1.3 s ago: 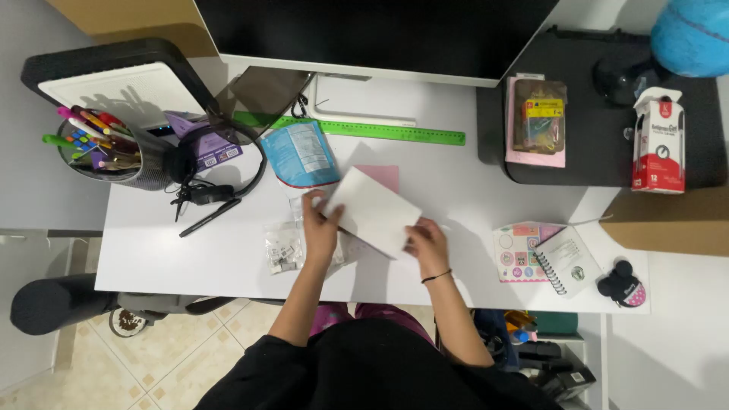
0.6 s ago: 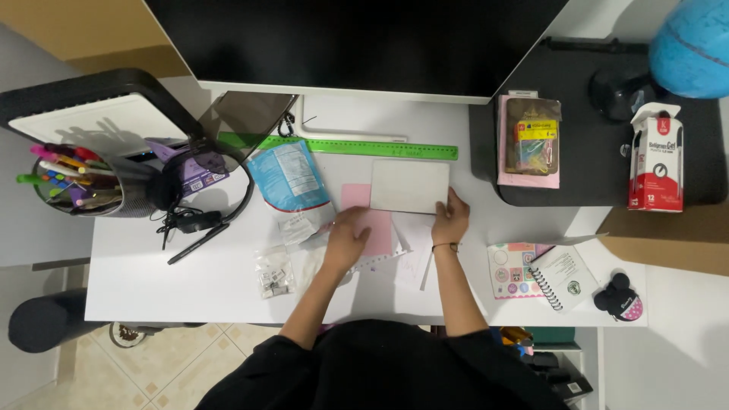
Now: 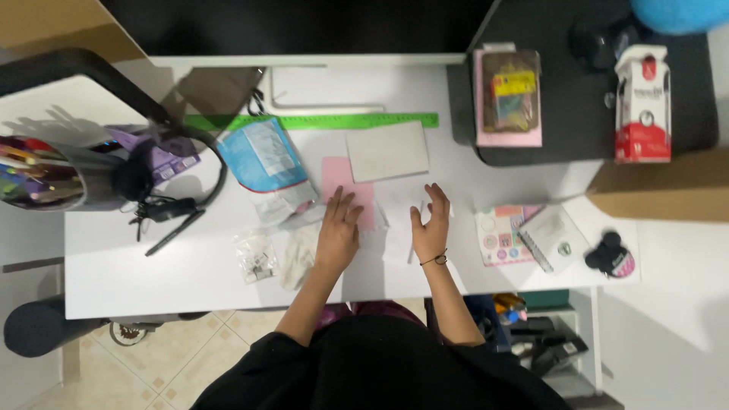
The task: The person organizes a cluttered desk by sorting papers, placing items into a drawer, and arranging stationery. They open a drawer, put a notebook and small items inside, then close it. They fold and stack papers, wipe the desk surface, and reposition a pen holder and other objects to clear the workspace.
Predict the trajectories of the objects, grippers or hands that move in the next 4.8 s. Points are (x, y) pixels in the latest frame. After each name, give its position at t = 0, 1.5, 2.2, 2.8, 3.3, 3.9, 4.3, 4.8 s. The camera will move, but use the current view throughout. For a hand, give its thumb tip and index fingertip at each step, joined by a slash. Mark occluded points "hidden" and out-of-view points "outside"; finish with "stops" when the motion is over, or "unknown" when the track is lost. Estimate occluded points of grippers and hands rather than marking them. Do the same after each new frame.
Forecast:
white desk drawer: (530, 336) (522, 350) (510, 334) (510, 330) (518, 337) (527, 346) stops
small spiral notebook with green cover: (554, 237) (554, 237) (554, 237) (554, 237) (557, 275) (461, 344) (454, 352) (456, 360)
orange set square: (509, 304) (509, 304) (509, 304) (509, 304) (509, 304) (509, 304) (506, 298) (545, 327)
left hand: (354, 226)/(360, 208) (427, 351)/(437, 349) (440, 360)/(423, 339) (442, 351)/(425, 334) (452, 354)/(432, 334) (455, 345)/(438, 328) (450, 352)/(429, 331) (448, 356)/(436, 338)
right hand: (413, 209)/(426, 187) (536, 401)/(533, 404) outside/(507, 395) (531, 309)/(557, 285) (563, 302)/(568, 291) (514, 305)/(512, 294) (508, 301)/(510, 300) (582, 332)/(584, 320)

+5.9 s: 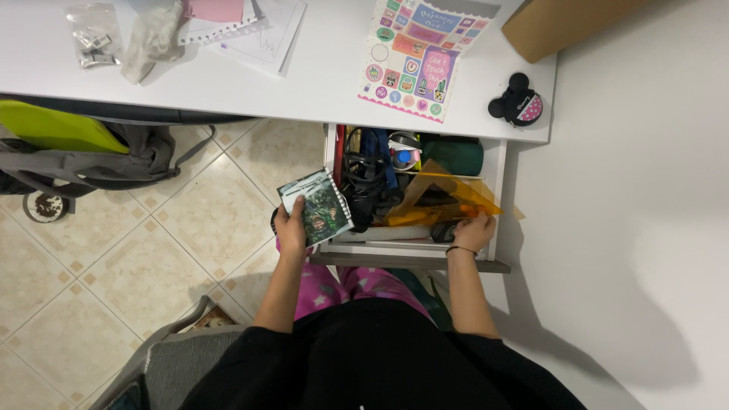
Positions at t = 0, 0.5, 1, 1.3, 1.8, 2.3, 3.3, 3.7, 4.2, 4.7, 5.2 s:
small spiral notebook with green cover: (316, 207) (319, 212) (324, 210) (325, 210) (325, 212) (322, 209) (321, 201) (334, 184) (348, 174) (349, 176) (370, 167)
orange set square: (440, 198) (422, 206) (429, 204) (409, 201) (408, 205) (405, 207) (418, 184) stops
small black box: (444, 231) (444, 231) (444, 231) (474, 222) (468, 223) stops
black and pink Minnie Mouse case: (518, 102) (518, 102) (518, 102) (518, 102) (518, 102) (518, 102) (516, 107) (501, 113) (452, 167) (441, 151) (437, 146)
left hand: (306, 195)/(298, 195) (310, 198)/(298, 199) (310, 201)/(298, 202) (313, 200)/(302, 198) (311, 202)/(300, 202) (315, 198)/(305, 196) (312, 188)/(303, 187) (319, 172)/(310, 170) (335, 163)/(324, 162) (337, 166)/(327, 164) (353, 166)/(341, 157)
right hand: (485, 215)/(479, 210) (445, 215)/(456, 217) (448, 212)/(474, 196) (429, 227)/(449, 206) (411, 204)/(437, 200) (401, 214)/(412, 217) (522, 110)/(547, 107) (513, 122)/(530, 125) (455, 172)/(469, 172) (435, 160)/(447, 158) (402, 179)/(403, 186)

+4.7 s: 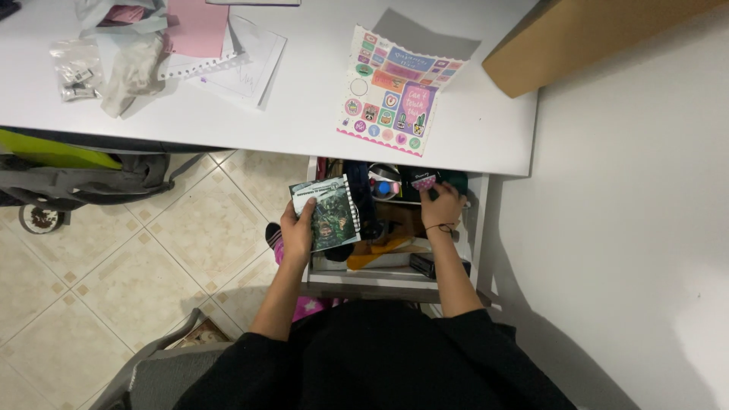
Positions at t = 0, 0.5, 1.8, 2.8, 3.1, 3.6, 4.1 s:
white desk drawer: (395, 231) (395, 231) (395, 231) (395, 221) (396, 210) (398, 204) (398, 194)
small spiral notebook with green cover: (326, 213) (344, 209) (448, 191) (443, 179) (443, 179) hidden hidden
left hand: (318, 198)/(310, 193) (332, 202)/(322, 189) (324, 221)/(323, 202) (317, 218)/(306, 219) (308, 210)/(301, 207) (339, 228)/(317, 196) (331, 231)/(316, 183)
right hand: (421, 188)/(433, 186) (381, 214)/(386, 216) (459, 200)/(476, 200) (370, 255)/(378, 278) (368, 249)/(372, 277) (373, 259)/(376, 259) (381, 221)/(382, 224)

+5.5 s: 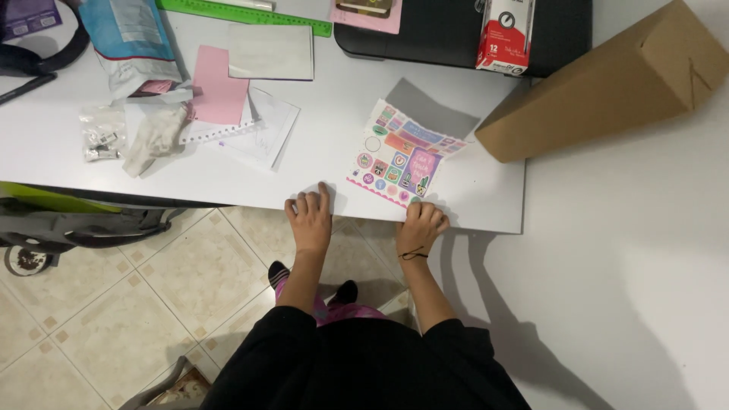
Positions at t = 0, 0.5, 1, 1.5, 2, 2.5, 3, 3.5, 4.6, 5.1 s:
colorful folded sticker sheet: (403, 156) (407, 150) (382, 147) (286, 169) (210, 171) (113, 189) (10, 187) outside outside outside
left hand: (319, 199)/(322, 185) (320, 199)/(322, 186) (329, 219)/(318, 184) (216, 145)/(240, 146) (134, 164)/(182, 157) (92, 200)/(85, 188) outside outside outside outside
right hand: (406, 211)/(410, 217) (392, 222)/(416, 210) (423, 158)/(427, 156) (349, 174)/(344, 170) (273, 148)/(260, 163) (176, 132)/(158, 130) (44, 129)/(46, 131) outside outside outside

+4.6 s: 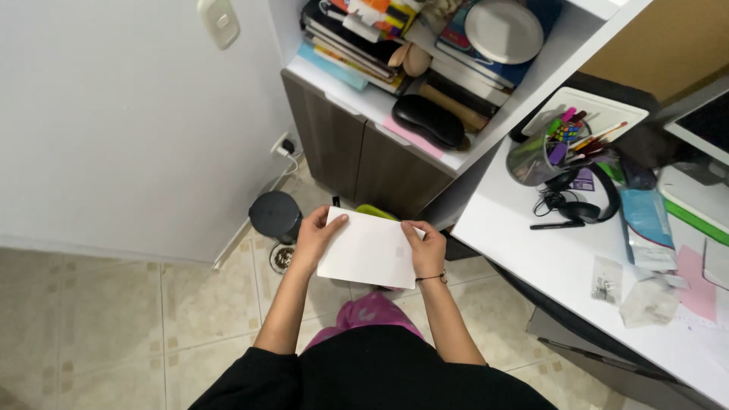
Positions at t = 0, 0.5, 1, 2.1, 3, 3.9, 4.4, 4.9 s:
colorful folded sticker sheet: (368, 248) (381, 211) (364, 163) (460, 132) (477, 96) (475, 70) (485, 75) hidden
blue patterned book: (484, 51) (484, 51) (484, 51) (487, 60) (490, 37) (482, 32) (479, 35) (480, 40)
left hand: (350, 219)/(345, 213) (368, 167)/(370, 166) (365, 112)/(369, 111) (454, 55)/(470, 36) (454, 35)/(451, 39) (447, 36)/(459, 29) (449, 44)/(461, 38) (444, 51)/(460, 34)
right hand: (402, 224)/(404, 224) (419, 198)/(420, 205) (387, 177)/(396, 174) (458, 173)/(470, 176) (478, 121)/(487, 125) (433, 72)/(458, 58) (448, 68)/(470, 65) (430, 90)/(461, 71)

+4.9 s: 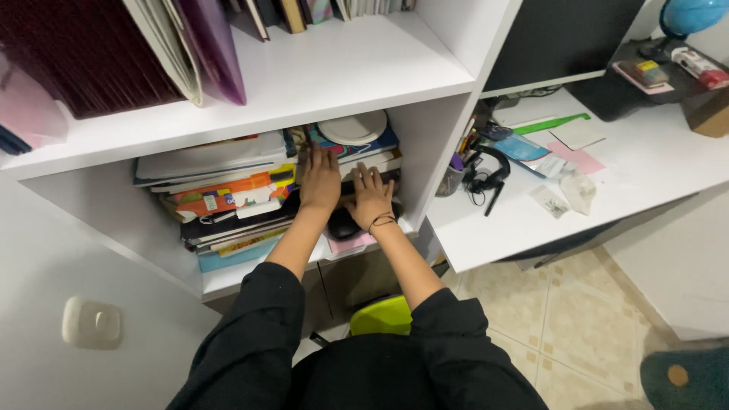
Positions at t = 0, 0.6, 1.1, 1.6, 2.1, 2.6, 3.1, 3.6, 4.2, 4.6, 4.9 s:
white paper with perforated edge: (607, 180) (607, 180) (607, 180) (607, 180) (607, 180) (607, 180) (607, 180) (607, 180) (617, 172) (595, 154) (578, 183)
left hand: (331, 172)/(331, 153) (379, 248)/(378, 235) (461, 263)/(465, 259) (525, 260)/(527, 257) (525, 225)/(527, 222) (529, 208)/(532, 205) (544, 193)/(545, 189) (573, 195)/(575, 193) (564, 193)/(566, 187) (602, 162)/(591, 165) (560, 174)/(561, 178)
right hand: (347, 204)/(355, 174) (434, 251)/(431, 241) (536, 272)/(531, 266) (579, 289)/(585, 290) (596, 227)/(595, 220) (576, 215)/(575, 205) (593, 189)/(588, 202) (594, 184)/(589, 179) (626, 181)/(630, 181) (600, 177)/(606, 174) (613, 164)/(622, 167)

